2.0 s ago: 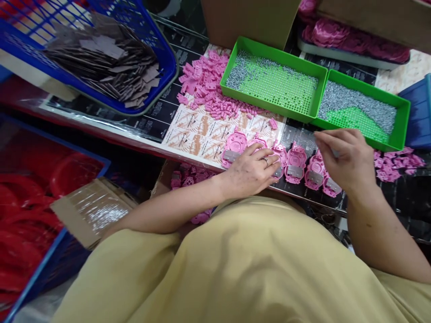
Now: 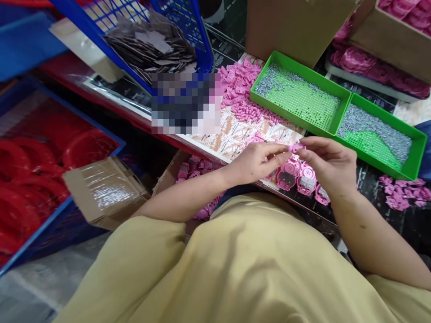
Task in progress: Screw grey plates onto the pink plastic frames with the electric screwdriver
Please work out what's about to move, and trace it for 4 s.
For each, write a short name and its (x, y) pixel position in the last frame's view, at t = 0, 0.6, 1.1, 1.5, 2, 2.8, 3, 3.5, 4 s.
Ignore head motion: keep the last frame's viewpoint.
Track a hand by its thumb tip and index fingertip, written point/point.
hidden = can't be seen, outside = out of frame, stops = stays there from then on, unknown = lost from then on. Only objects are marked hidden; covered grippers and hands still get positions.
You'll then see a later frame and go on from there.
small pink plastic piece: (295, 147) (277, 151) (274, 152) (272, 151) (276, 151) (276, 151) hidden hidden hidden
small pink plastic piece: hidden hidden hidden hidden hidden (288, 128) (271, 142) (256, 142) (255, 145)
left hand: (293, 155)/(287, 163) (265, 174)/(269, 165) (268, 176)/(270, 167) (268, 175)/(269, 167) (210, 98)/(216, 99) (268, 138)/(273, 115) (253, 145)/(255, 142) (249, 158)/(250, 151) (249, 166)/(251, 154)
right hand: (294, 152)/(298, 142) (282, 150)/(281, 147) (280, 150)/(279, 150) (279, 154)/(277, 147) (279, 153)/(280, 146) (280, 141)/(280, 123) (269, 148)/(268, 136) (265, 144)/(265, 140) (258, 144)/(264, 147)

